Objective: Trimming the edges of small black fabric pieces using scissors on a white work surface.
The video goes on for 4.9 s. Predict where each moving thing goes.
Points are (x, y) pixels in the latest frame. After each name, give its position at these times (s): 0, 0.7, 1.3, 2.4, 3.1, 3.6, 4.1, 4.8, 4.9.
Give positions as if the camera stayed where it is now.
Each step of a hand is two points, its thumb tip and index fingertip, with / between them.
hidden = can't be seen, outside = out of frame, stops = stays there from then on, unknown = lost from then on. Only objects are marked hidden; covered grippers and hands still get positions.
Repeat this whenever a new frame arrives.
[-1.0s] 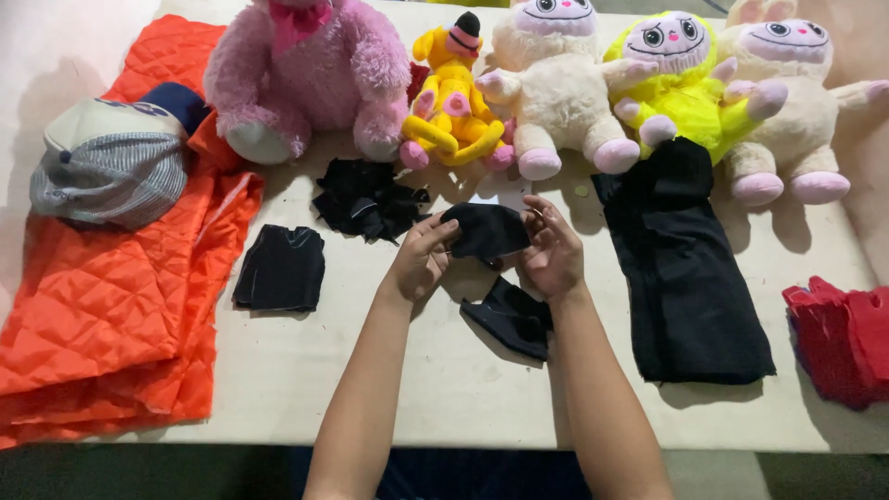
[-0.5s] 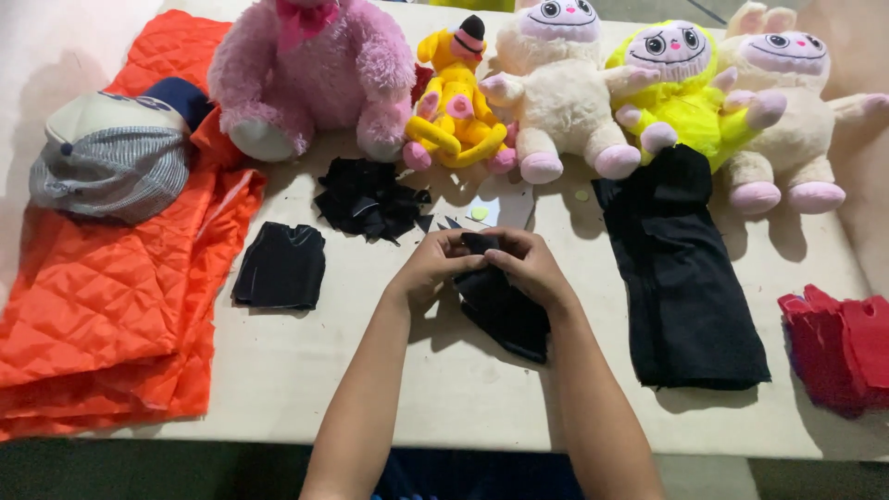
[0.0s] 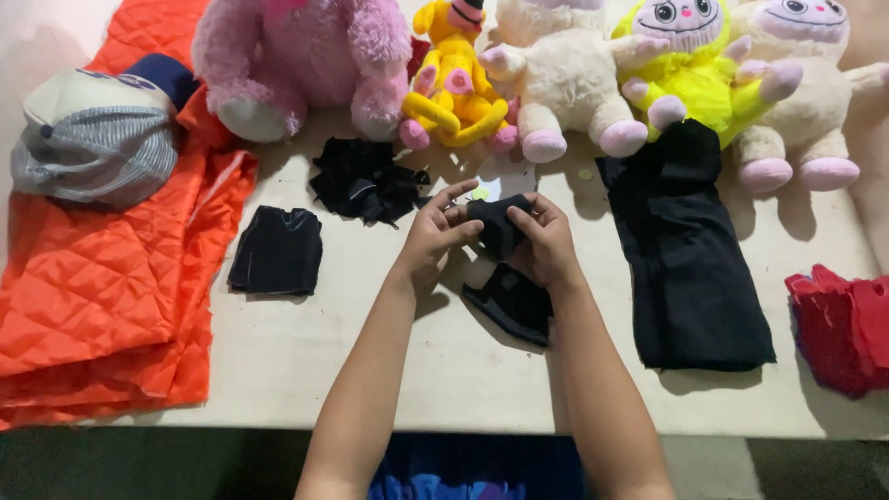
small black vest-shaped fabric piece: (499, 225) (483, 223) (300, 256) (279, 251) stops
black fabric piece with trailing strip: (511, 304) (511, 304) (511, 304) (520, 305) (487, 267) (480, 276) (480, 250) stops
left hand: (485, 226)/(475, 181) (465, 216)/(479, 194) (280, 250)/(295, 224) (511, 294)/(481, 276) (476, 234)/(472, 239) (456, 225)/(460, 249) (466, 227)/(462, 197) (469, 233)/(471, 207) (467, 231)/(468, 203)
right hand: (507, 207)/(510, 205) (501, 210)/(496, 196) (491, 215)/(492, 192) (538, 195)/(527, 196) (491, 235)/(490, 216) (483, 251)/(479, 243) (499, 231)/(509, 221) (500, 234)/(502, 201) (501, 231)/(497, 204)

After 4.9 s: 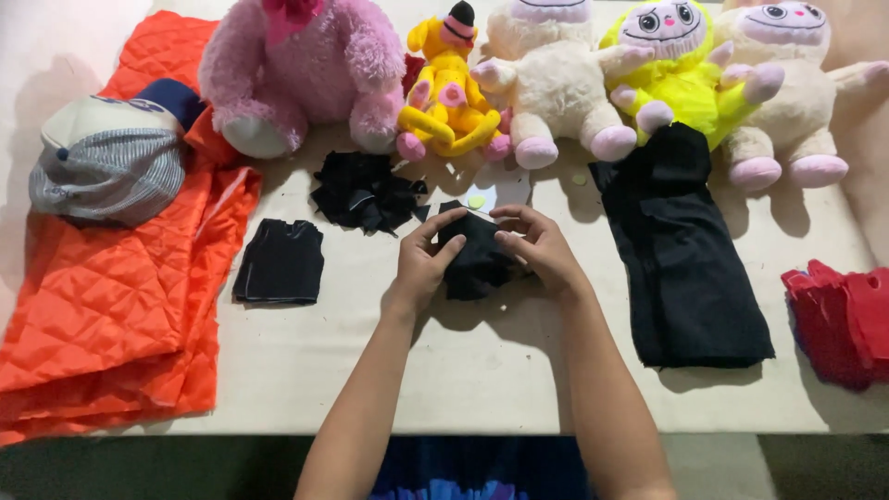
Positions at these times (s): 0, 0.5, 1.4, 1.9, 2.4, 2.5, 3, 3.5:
black fabric piece with trailing strip: (476, 256) (468, 272) (482, 270) (506, 245) (504, 248) (518, 253) (497, 277) (508, 275)
red-handled thread snips: (477, 242) (477, 242) (497, 204) (547, 193) (541, 193) (547, 191) (571, 197) (574, 200)
left hand: (463, 236)/(463, 209) (448, 246)/(453, 218) (469, 239)/(470, 205) (483, 266)/(485, 230) (468, 258)/(482, 231) (492, 267)/(512, 242) (472, 321)/(461, 277) (530, 303)/(507, 243)
right hand: (495, 235)/(491, 209) (497, 224)/(505, 215) (490, 227)/(478, 209) (530, 207)/(532, 198) (524, 222)/(521, 197) (537, 221)/(534, 196) (566, 187)/(559, 190) (559, 209)/(580, 185)

